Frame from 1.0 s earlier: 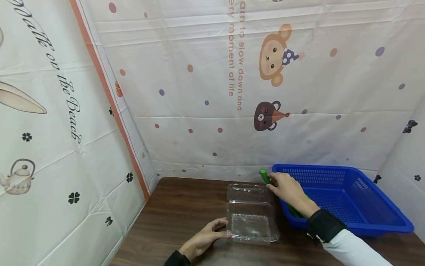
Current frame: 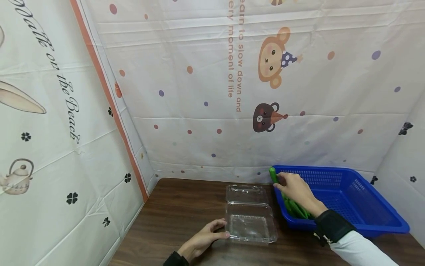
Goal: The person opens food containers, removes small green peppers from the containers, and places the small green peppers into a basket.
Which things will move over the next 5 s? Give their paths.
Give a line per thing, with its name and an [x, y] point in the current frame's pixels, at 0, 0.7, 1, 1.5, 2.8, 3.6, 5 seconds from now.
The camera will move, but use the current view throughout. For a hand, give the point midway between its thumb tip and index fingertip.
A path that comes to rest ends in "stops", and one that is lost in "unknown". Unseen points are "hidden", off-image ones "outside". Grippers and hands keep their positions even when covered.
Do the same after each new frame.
small green pepper: [274, 177] [279, 176] [286, 177] [291, 177] [298, 184] [295, 191] [298, 194]
right hand: [278, 184] [284, 184] [290, 186] [295, 185] [302, 187] [299, 193] [305, 201]

